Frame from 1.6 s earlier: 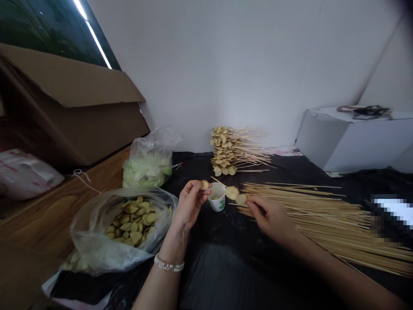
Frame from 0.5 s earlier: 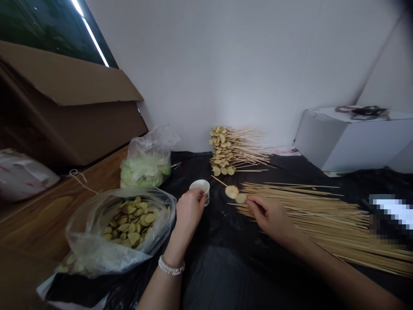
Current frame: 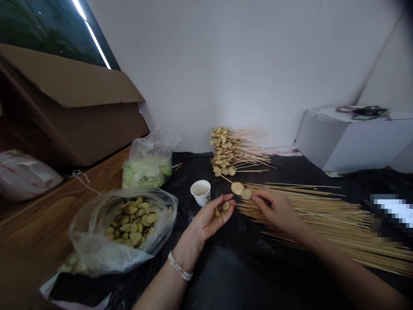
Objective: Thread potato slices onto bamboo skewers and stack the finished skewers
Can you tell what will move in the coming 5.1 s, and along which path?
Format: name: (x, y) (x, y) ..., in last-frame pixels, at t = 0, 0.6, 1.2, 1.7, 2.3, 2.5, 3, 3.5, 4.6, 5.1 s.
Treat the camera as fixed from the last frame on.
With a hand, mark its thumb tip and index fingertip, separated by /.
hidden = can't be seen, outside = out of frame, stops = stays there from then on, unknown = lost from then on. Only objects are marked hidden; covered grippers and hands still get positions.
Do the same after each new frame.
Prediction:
bamboo skewer with potato slices: (245, 194) (247, 197) (246, 200) (243, 204) (240, 211) (241, 211) (230, 211) (239, 200) (240, 205) (240, 205)
round potato slice: (226, 206) (225, 198) (211, 185) (204, 183) (206, 189) (210, 189) (224, 198) (239, 208) (201, 183) (204, 184)
small potato slice: hidden hidden hidden hidden (201, 201) (208, 205) (230, 220) (234, 213) hidden hidden
left hand: (225, 198)/(232, 196) (226, 196)/(226, 194) (212, 187)/(209, 186) (206, 186)/(205, 184) (204, 186)/(205, 183) (214, 192)/(214, 188) (225, 197)/(239, 201) (225, 194)/(236, 201) (201, 184)/(201, 181) (204, 184)/(204, 183)
right hand: (253, 198)/(249, 202) (254, 200)/(253, 207) (254, 204)/(252, 211) (250, 205)/(250, 214) (247, 213)/(247, 221) (248, 213)/(248, 222) (233, 228)/(232, 221) (240, 215)/(239, 208) (248, 206)/(254, 220) (248, 207)/(253, 221)

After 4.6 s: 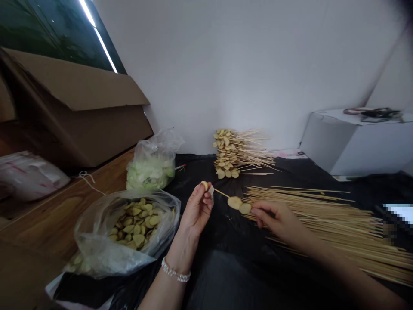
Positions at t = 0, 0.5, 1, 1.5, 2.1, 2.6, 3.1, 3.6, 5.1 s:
round potato slice: (205, 185) (207, 187) (207, 187) (210, 188) (211, 189) (212, 190) (212, 188) (213, 189) (230, 197)
left hand: (204, 186)/(204, 184) (207, 187)/(207, 185) (208, 187)/(207, 186) (211, 188)/(209, 188) (213, 189)/(212, 188) (214, 190)/(212, 189) (211, 187)/(216, 188) (214, 189)/(217, 189) (226, 194)/(232, 198)
right hand: (252, 210)/(258, 225) (252, 211)/(257, 225) (252, 212)/(257, 225) (250, 214)/(254, 228) (250, 216)/(250, 228) (251, 216)/(248, 225) (251, 214)/(251, 224) (249, 217)/(255, 233) (247, 211)/(253, 226)

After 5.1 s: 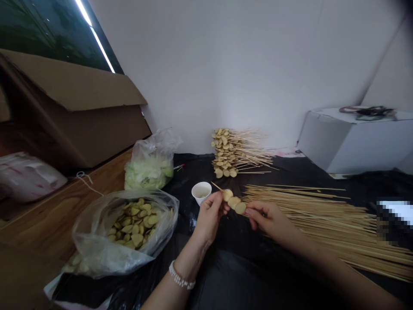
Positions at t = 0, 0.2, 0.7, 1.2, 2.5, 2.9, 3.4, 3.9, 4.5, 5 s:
bamboo skewer with potato slices: (240, 208) (241, 210) (239, 215) (238, 216) (240, 212) stops
round potato slice: (227, 195) (227, 197) (224, 204) (223, 205) (226, 201) stops
left hand: (224, 193)/(230, 196) (217, 194)/(218, 184) (201, 184)/(200, 182) (203, 185)/(203, 177) (206, 187)/(206, 180) (206, 186)/(205, 185) (205, 186)/(206, 184) (206, 187)/(207, 186) (209, 188)/(209, 187) (209, 188)/(210, 189)
right hand: (244, 210)/(250, 224) (245, 212)/(252, 227) (244, 217)/(251, 231) (243, 218)/(251, 232) (246, 214)/(253, 229) stops

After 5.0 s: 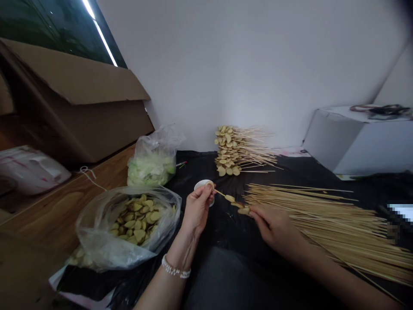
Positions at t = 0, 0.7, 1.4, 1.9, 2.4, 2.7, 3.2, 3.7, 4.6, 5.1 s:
small potato slice: (211, 187) (212, 188) (213, 187) (212, 188) (213, 190) (213, 189) (213, 190) (213, 190) (219, 193) (219, 192)
right hand: (253, 214)/(250, 222) (250, 215)/(255, 230) (251, 214)/(253, 226) (250, 216)/(253, 229) (248, 218)/(253, 233) (249, 214)/(254, 228) (251, 215)/(251, 227) (247, 219)/(252, 234) (248, 216)/(248, 228) (245, 216)/(246, 228)

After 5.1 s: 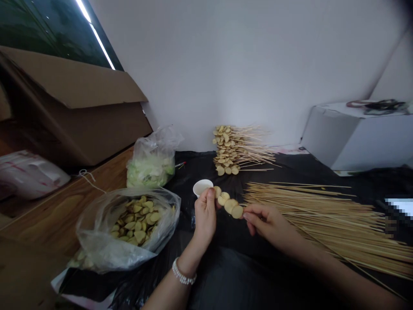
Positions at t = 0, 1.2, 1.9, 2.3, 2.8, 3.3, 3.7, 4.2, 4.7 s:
bamboo skewer with potato slices: (237, 211) (238, 205) (234, 199) (234, 202) (242, 190) (240, 183) (233, 183) (238, 169) (238, 168)
round potato slice: (223, 199) (226, 193) (221, 187) (221, 189) (231, 177) (230, 173) (219, 181) (227, 170) (225, 167)
small potato slice: (217, 191) (219, 186) (215, 181) (214, 183) (226, 171) (225, 169) (213, 180) (221, 171) (219, 167)
left hand: (213, 189)/(218, 202) (238, 201)/(238, 200) (235, 200)/(228, 194) (238, 202)/(229, 192) (248, 211)/(240, 201) (253, 233)/(256, 224) stops
right hand: (243, 215)/(243, 226) (243, 211)/(244, 221) (244, 213)/(241, 221) (244, 214)/(244, 225) (247, 200)/(247, 203) (245, 191)/(249, 193) (241, 185)/(240, 186) (245, 166)/(242, 167) (243, 166)/(240, 168)

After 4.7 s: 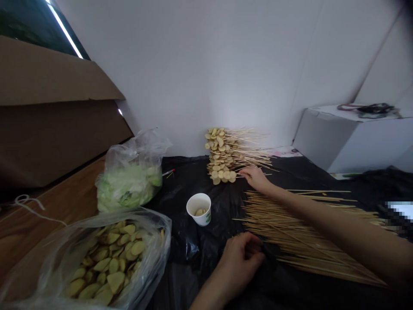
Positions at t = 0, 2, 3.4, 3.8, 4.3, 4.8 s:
white paper cup: (199, 209) (199, 209) (199, 209) (218, 207) (230, 214) (240, 216)
bare bamboo skewer: hidden hidden (243, 202) (249, 197) (251, 200) (249, 196)
handful of potato pieces: (199, 212) hidden hidden (216, 207) (227, 210) (227, 217)
left hand: (262, 259)/(266, 249) outside (211, 209)/(187, 189) (220, 218)/(211, 191) (232, 225)/(226, 198) (244, 226)/(230, 201)
right hand: (241, 174)/(237, 175) (330, 250)/(316, 245) (252, 208)/(246, 203) (261, 206)/(254, 198) (260, 211)/(249, 207) (246, 227)/(244, 203)

